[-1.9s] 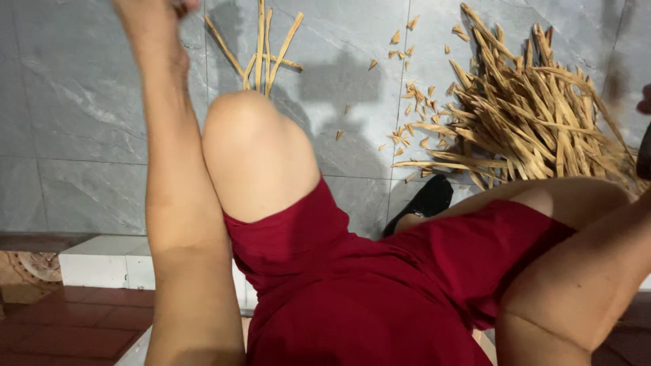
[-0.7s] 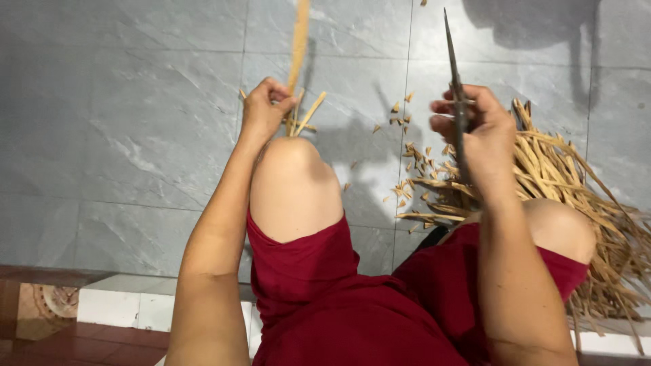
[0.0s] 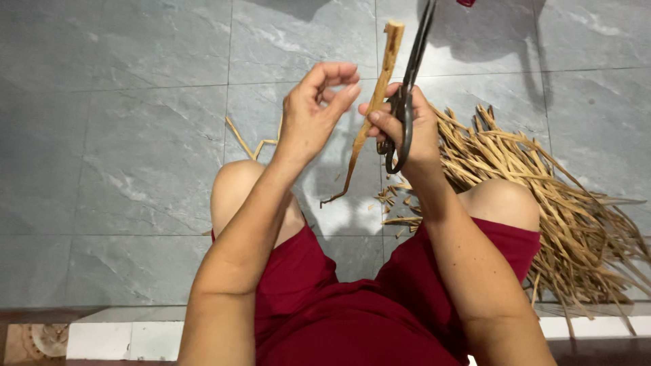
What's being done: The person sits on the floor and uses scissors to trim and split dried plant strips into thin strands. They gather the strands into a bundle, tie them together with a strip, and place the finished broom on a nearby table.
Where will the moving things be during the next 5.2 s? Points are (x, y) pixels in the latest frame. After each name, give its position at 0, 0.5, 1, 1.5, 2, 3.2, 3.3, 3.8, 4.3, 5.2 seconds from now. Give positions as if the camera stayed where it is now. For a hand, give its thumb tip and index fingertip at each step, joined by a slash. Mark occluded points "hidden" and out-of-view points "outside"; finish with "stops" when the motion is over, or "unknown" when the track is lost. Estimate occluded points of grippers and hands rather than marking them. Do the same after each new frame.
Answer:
black-handled scissors: (405, 94) (390, 112) (383, 112) (381, 111) (379, 113) (363, 116) (359, 118) (375, 123) (391, 126) (384, 122)
dried plant strip: (372, 110) (362, 109) (364, 129) (366, 130) (367, 132) (350, 145) (346, 146) (287, 140) (220, 184) (273, 144)
dried plant strip: (277, 137) (277, 137) (277, 137) (277, 137) (277, 137) (277, 137) (277, 137) (277, 137) (277, 137) (285, 117)
left hand: (357, 96)/(353, 73) (360, 91)/(362, 76) (363, 99)/(364, 94) (358, 96)/(361, 98) (357, 96)/(358, 100) (344, 100)/(342, 104) (341, 103)/(338, 107) (244, 81)/(250, 84) (231, 109)/(234, 116) (287, 126)/(288, 128)
right hand: (373, 111)/(386, 92) (362, 125)/(376, 99) (353, 139)/(379, 101) (347, 141)/(379, 103) (345, 142)/(381, 113) (337, 132)/(354, 123) (336, 134)/(353, 129) (350, 133)/(362, 122) (371, 137)/(380, 124) (366, 136)/(375, 121)

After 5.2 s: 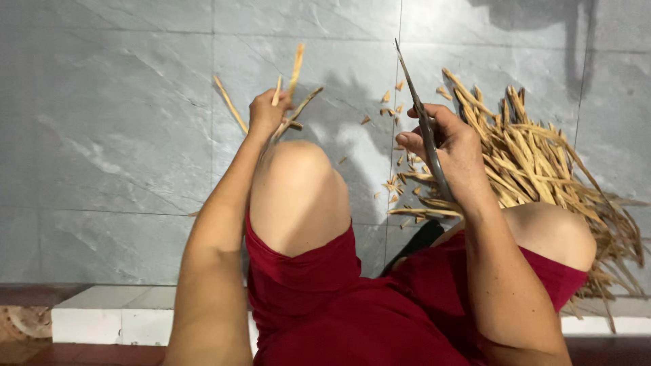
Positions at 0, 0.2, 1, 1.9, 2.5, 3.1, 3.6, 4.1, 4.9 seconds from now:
black-handled scissors: (423, 122) (433, 120) (424, 121) (426, 130) (430, 131) (423, 129) (410, 124) (441, 137) (413, 117)
dried plant strip: (273, 117) (271, 84) (357, 137) (363, 152) (363, 157) (362, 160) (320, 141) (223, 126) (297, 100)
dried plant strip: (291, 89) (306, 78) (456, 218) (460, 256) (461, 246) (456, 252) (378, 196) (237, 123) (292, 112)
dried plant strip: (302, 107) (302, 107) (302, 107) (302, 107) (302, 107) (302, 107) (302, 107) (302, 107) (313, 87)
left hand: (290, 95)/(290, 97) (305, 67)/(305, 67) (389, 80)/(388, 61) (403, 106)/(401, 88) (404, 109)/(399, 105) (400, 109)/(398, 106) (349, 78)/(348, 69) (210, 47)/(211, 55) (318, 91)/(314, 95)
right hand: (399, 138)/(411, 117) (405, 126)/(417, 99) (390, 145)/(400, 116) (387, 158)/(421, 115) (383, 156)/(429, 125) (382, 158)/(418, 128) (377, 145)/(401, 123) (408, 135)/(422, 120) (391, 140)/(412, 109)

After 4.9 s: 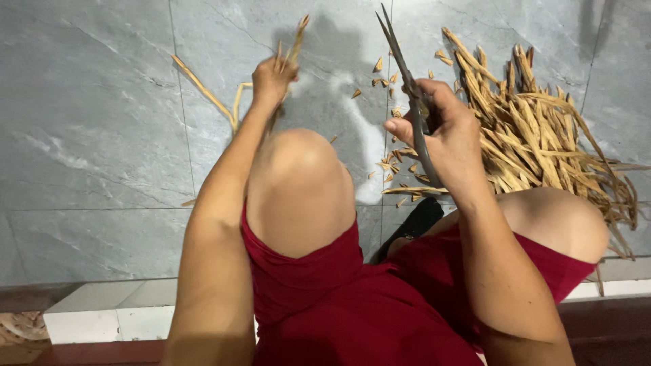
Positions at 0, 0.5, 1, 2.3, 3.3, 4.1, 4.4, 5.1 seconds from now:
black-handled scissors: (413, 97) (426, 97) (435, 108) (442, 111) (418, 103) (454, 108) (454, 111) (422, 111)
dried plant strip: (277, 71) (310, 50) (353, 96) hidden (240, 59) (353, 98) (357, 98) (336, 101)
dried plant strip: (261, 70) (324, 40) (368, 86) hidden (249, 49) (370, 83) (370, 80) (348, 82)
dried plant strip: (293, 59) (375, 119) (431, 182) hidden (248, 68) (442, 153) (443, 149) (399, 139)
dried plant strip: (241, 86) (241, 86) (241, 86) (241, 86) (268, 72) (408, 151) (409, 153) (382, 155)
left hand: (300, 59)/(296, 63) (344, 45)/(346, 53) (390, 95)/(387, 96) unknown
right hand: (387, 125)/(411, 86) (386, 119)/(416, 72) (394, 119)/(416, 83) (414, 110)/(417, 95) (390, 119)/(401, 91) (413, 123)/(443, 82) (404, 133)/(449, 85) (385, 130)/(397, 102)

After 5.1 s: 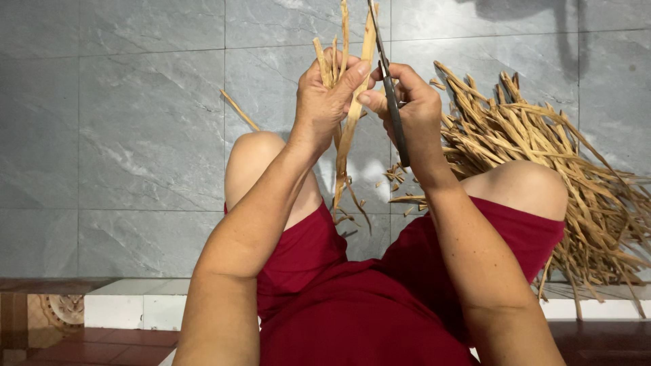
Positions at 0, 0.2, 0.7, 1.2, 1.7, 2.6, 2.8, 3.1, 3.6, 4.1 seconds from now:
black-handled scissors: (388, 81) (385, 80) (390, 79) (419, 84) (417, 81) (419, 68) (436, 62) (423, 74) (413, 78) (398, 79)
dried plant strip: (327, 81) (324, 80) (312, 71) hidden hidden hidden hidden (329, 53) (342, 70) (323, 70)
dried plant strip: (344, 59) (342, 58) (330, 51) hidden hidden hidden hidden (344, 26) (356, 41) (336, 44)
dried plant strip: (355, 107) (352, 105) (334, 103) hidden hidden hidden hidden (381, 36) (387, 50) (356, 52)
dried plant strip: (239, 110) (239, 110) (239, 110) (239, 110) (252, 136) (348, 53) (379, 73) (382, 80) (402, 102) (372, 102)
left hand: (362, 66)/(359, 69) (359, 67)/(356, 67) (342, 59)/(345, 61) (163, 87)/(170, 94) (248, 117)/(237, 119) (335, 76)/(333, 67) (353, 101)/(351, 92) (372, 50)/(375, 34) (389, 63)/(388, 53) (370, 64)/(368, 55)
right hand: (360, 94)/(371, 79) (360, 95)/(369, 84) (367, 88)/(373, 82) (402, 89)/(404, 86) (401, 93)/(407, 91) (389, 79)/(406, 49) (402, 69)/(422, 43) (389, 85)/(413, 55) (380, 93)/(403, 58) (365, 102)/(387, 65)

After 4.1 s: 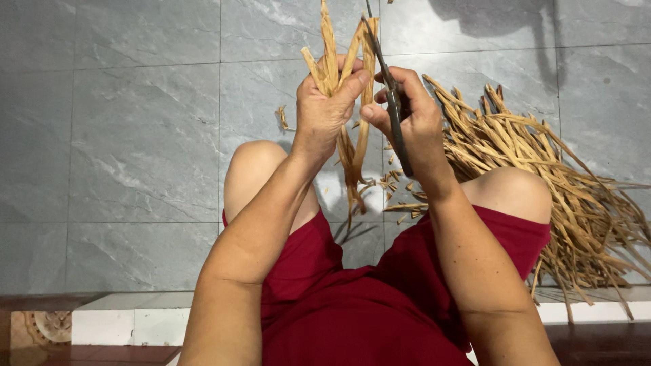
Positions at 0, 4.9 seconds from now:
black-handled scissors: (390, 89) (349, 196)
large bundle of dried plant strips: (529, 163) (517, 188)
left hand: (362, 75)/(361, 68) (461, 197)/(461, 206)
right hand: (359, 111)/(379, 77) (571, 145)/(595, 151)

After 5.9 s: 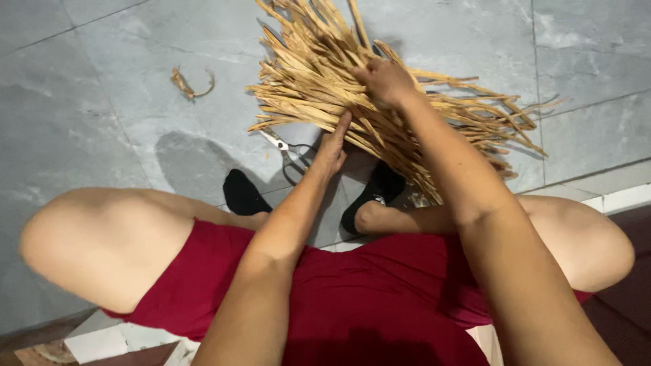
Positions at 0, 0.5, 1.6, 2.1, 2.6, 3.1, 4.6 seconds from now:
large bundle of dried plant strips: (376, 102) (374, 108) (361, 115) (384, 119) (382, 94) (332, 74) (328, 74)
left hand: (351, 107)/(353, 104) (374, 134)/(377, 142) (427, 104)/(412, 59) (413, 93)/(376, 94) (393, 79)/(390, 80) (339, 57)/(340, 35) (327, 115)/(332, 68)
right hand: (349, 61)/(363, 59) (365, 70)/(378, 72) (345, 154)/(349, 163) (402, 104)/(391, 109) (409, 66)/(404, 63) (374, 17)/outside (339, 106)/(346, 53)

